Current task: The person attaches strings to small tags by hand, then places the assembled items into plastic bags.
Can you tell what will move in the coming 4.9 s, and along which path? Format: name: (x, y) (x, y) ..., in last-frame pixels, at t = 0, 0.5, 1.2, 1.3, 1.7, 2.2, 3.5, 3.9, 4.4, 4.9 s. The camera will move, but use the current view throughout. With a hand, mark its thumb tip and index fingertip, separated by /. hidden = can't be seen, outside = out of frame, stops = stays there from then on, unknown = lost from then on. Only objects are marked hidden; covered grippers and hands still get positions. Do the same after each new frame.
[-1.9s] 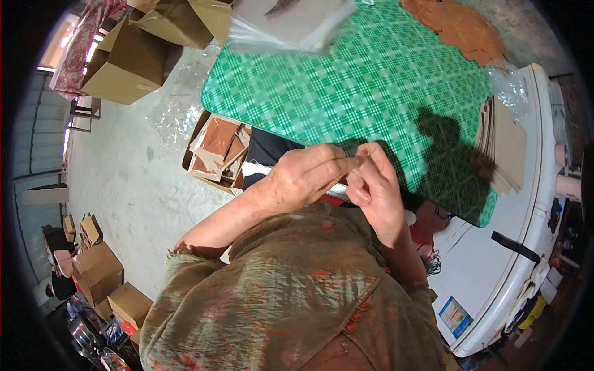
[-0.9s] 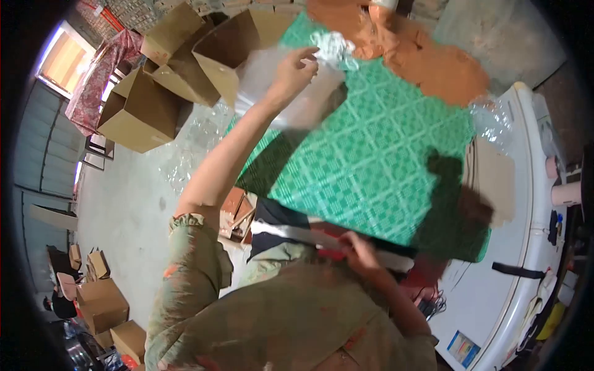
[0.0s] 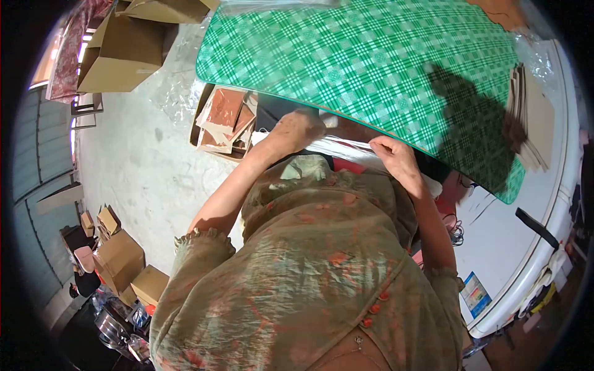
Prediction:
white string: (347, 142) (348, 145) (340, 138) (339, 138) (337, 138) (349, 150) (401, 125) (396, 115) (389, 128) (392, 126)
left hand: (321, 133)/(320, 129) (331, 134)/(328, 125) (325, 134)/(325, 132) (325, 134)/(326, 132) (324, 133)/(324, 131) (343, 161)/(339, 162) (404, 138)/(413, 123) (397, 119)/(406, 109) (386, 133)/(393, 124) (388, 131)/(394, 123)
right hand: (374, 146)/(373, 145) (372, 143)/(371, 141) (352, 137)/(349, 136) (351, 135)/(350, 135) (347, 139)/(347, 135) (357, 146)/(357, 145) (349, 182)/(352, 177) (350, 183)/(345, 185) (431, 153)/(414, 158) (366, 144)/(365, 142)

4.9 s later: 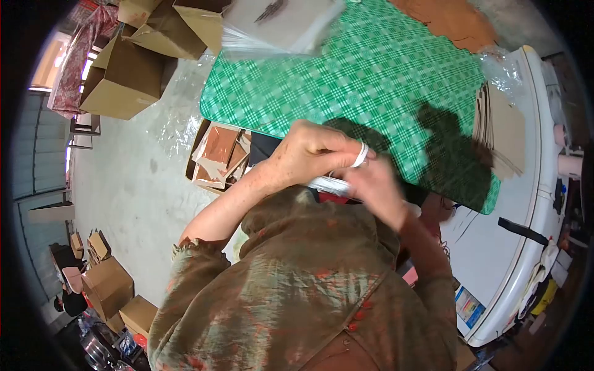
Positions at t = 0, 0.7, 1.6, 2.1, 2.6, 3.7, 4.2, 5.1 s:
white string: (361, 155) (356, 162) (361, 152) (358, 166) (355, 163) (360, 177) outside hidden
left hand: (356, 159)/(362, 152) (349, 165)/(354, 159) (343, 167)/(366, 145) (352, 187)/(372, 166) (352, 179)/(363, 167) (339, 176)/(334, 170) outside (276, 170)/(279, 164)
right hand: (342, 173)/(341, 171) (373, 146)/(367, 151) (356, 167)/(351, 173) (357, 170)/(360, 163) (356, 172)/(359, 170) (366, 161)/(363, 183) (345, 185)/(343, 187) (345, 176)/(346, 175)

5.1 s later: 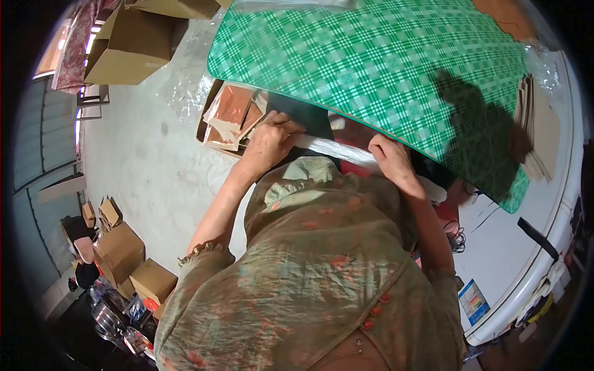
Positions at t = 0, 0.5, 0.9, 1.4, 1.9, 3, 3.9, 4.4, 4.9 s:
white string: hidden (355, 142) (361, 146) hidden hidden (417, 179) (428, 162) (417, 132) (409, 141)
left hand: (296, 136)/(300, 129) (327, 141)/(327, 136) (345, 144)/(347, 138) (347, 147)/(349, 141) (334, 139)/(332, 132) (396, 190)/(398, 183) (421, 167)/(431, 159) (412, 137)/(421, 127) (401, 140)/(409, 133)
right hand: (372, 147)/(373, 146) (377, 144)/(377, 144) (380, 152)/(379, 149) (387, 152)/(390, 147) (388, 152)/(389, 151) (402, 162)/(401, 158) (406, 147)/(399, 145) (366, 189)/(363, 189) (421, 192)/(409, 197)

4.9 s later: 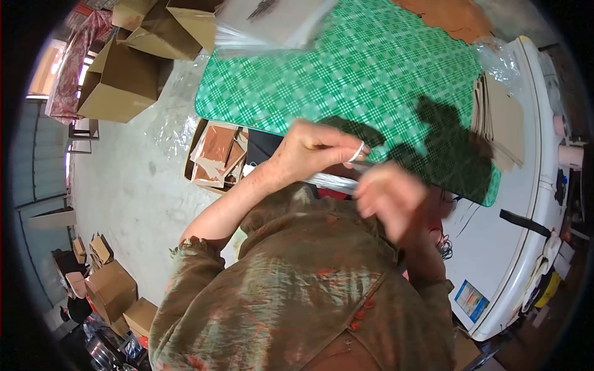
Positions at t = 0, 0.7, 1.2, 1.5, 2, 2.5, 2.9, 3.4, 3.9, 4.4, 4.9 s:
white string: (357, 152) (359, 148) (360, 161) (353, 153) (362, 146) (363, 154) (363, 152) (368, 154) outside hidden hidden
left hand: (354, 154)/(361, 147) (356, 150)/(362, 144) (354, 162)/(361, 155) (346, 155)/(352, 148) (349, 159)/(362, 139) (356, 164)/(373, 154) (355, 156)/(366, 151) (352, 170)/(356, 163) outside (297, 58)/(303, 56) (278, 189)/(282, 172)
right hand: (369, 189)/(362, 196) (335, 201)/(334, 205) (382, 147)/(373, 147) (347, 187)/(344, 186) (352, 167)/(343, 178) (367, 162)/(363, 159) (371, 164)/(365, 162) (376, 143)/(370, 151) (491, 268)/(495, 259) unknown

